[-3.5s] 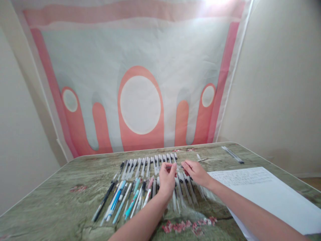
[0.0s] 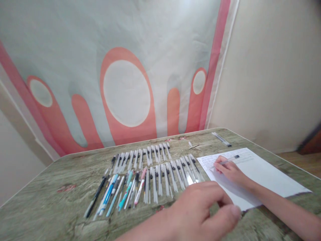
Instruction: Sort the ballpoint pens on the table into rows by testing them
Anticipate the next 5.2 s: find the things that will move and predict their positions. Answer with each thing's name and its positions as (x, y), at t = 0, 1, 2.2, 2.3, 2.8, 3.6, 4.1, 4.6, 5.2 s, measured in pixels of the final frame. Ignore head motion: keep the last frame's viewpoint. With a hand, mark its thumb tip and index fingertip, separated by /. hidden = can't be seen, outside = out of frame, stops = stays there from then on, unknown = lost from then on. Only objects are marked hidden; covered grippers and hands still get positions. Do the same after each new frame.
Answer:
clear ballpoint pen with black end: (227, 161) (226, 162) (226, 161) (225, 161) (226, 161) (228, 157) (191, 142) (186, 150) (191, 156)
right hand: (216, 164)/(219, 170) (217, 164)/(219, 168) (216, 164)/(218, 168) (216, 164)/(218, 168) (217, 164)/(218, 168) (218, 158)/(215, 161) (187, 142)/(188, 138) (182, 151)/(181, 149) (184, 153)/(183, 152)

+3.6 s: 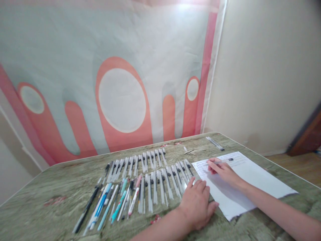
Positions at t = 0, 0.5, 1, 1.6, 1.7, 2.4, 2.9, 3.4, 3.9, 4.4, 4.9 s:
clear ballpoint pen with black end: (221, 162) (186, 148) (181, 155) (186, 162) (186, 163) (190, 167) (194, 164) (196, 164) (195, 163) stops
left hand: (219, 204)/(212, 189) (194, 180)/(195, 175) (192, 180)/(194, 175) (175, 159)/(177, 162) (176, 159)/(178, 162) (176, 163)/(178, 164) (173, 158)/(175, 161) stops
right hand: (211, 163)/(209, 166) (182, 148)/(183, 144) (178, 157)/(176, 154) (179, 159)/(178, 158) (179, 160)/(178, 161) (181, 165)/(180, 163) (186, 159)/(179, 154) (183, 161)/(182, 161) (183, 161)/(183, 161) (183, 161)/(182, 162) (185, 157)/(183, 157)

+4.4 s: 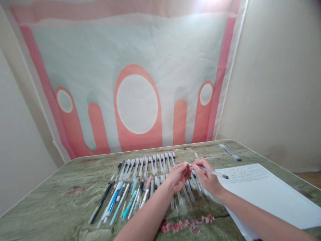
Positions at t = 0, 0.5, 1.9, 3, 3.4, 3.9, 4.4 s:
clear ballpoint pen with black end: (209, 171) (209, 168) (199, 172) (201, 180) (195, 173) (186, 164) (183, 163)
translucent pen cap: (197, 155) (197, 155) (182, 162) (185, 163) (178, 160) (175, 157) (175, 157)
left hand: (186, 163)/(188, 166) (187, 163)/(188, 166) (180, 160)/(182, 162) (186, 164)/(184, 161) (180, 160)/(178, 158) (180, 160)/(173, 156) (182, 161)/(173, 155)
right hand: (196, 166)/(195, 167) (198, 163)/(196, 162) (192, 166)/(188, 159) (190, 172)/(189, 171) stops

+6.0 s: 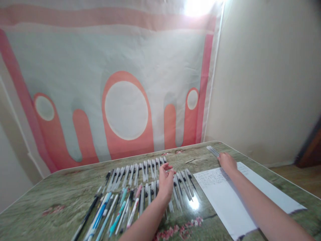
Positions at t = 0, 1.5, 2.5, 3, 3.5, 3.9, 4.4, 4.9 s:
clear ballpoint pen with black end: (191, 179) (195, 182) (197, 182) (195, 177) (191, 183) (180, 170) (176, 167) (178, 170)
translucent pen cap: (187, 172) (190, 173) (191, 172) (186, 166) (180, 169) (191, 177) (192, 171) (191, 172)
left hand: (173, 170)/(169, 165) (176, 173)/(173, 168) (179, 175)/(176, 169) (182, 172)/(180, 170) (186, 173)/(188, 175) (172, 164)/(172, 166) (163, 163)/(164, 165) (169, 165)/(169, 167)
right hand: (219, 158)/(221, 159) (191, 183)/(196, 184) (196, 185)/(198, 184) (195, 177)/(197, 180) (190, 181)/(193, 183) (192, 184)/(192, 185) (197, 177)/(196, 176) (196, 176)/(195, 176)

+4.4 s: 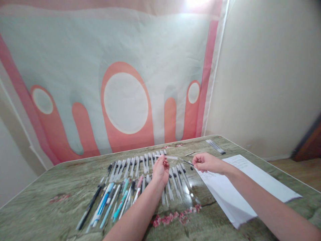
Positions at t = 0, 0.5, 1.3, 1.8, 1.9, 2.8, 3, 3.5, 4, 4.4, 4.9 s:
left hand: (163, 155)/(164, 157) (169, 157)/(169, 159) (172, 160)/(174, 162) stops
right hand: (196, 168)/(195, 167) (195, 167)/(195, 167) (192, 159)/(192, 162) (190, 167)/(189, 167) (189, 162)/(187, 163) (189, 160)/(186, 158) (189, 160)/(186, 158) (191, 159)/(191, 165) stops

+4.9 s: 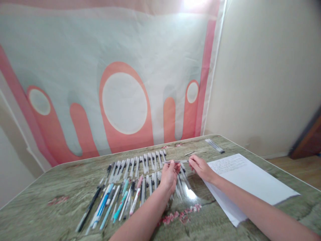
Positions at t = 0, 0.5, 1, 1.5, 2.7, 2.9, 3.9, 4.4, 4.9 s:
clear ballpoint pen with black end: (178, 161) (178, 162) (178, 162) (179, 161) (226, 168) (225, 169) (223, 170) (224, 169) (217, 168)
left hand: (174, 161)/(173, 162) (175, 161)/(174, 161) (175, 160)/(174, 161) (175, 160)/(174, 161) (226, 219)/(224, 199) (226, 219)/(223, 199) (225, 219)/(224, 199) (225, 219)/(223, 199) (224, 219)/(220, 197)
right hand: (191, 161)/(191, 165) (191, 160)/(192, 168) (191, 160)/(192, 169) (192, 159)/(192, 168) (215, 170)/(216, 173) (216, 170)/(218, 174) (215, 171)/(217, 174) (216, 171)/(217, 174) (209, 166)/(206, 167)

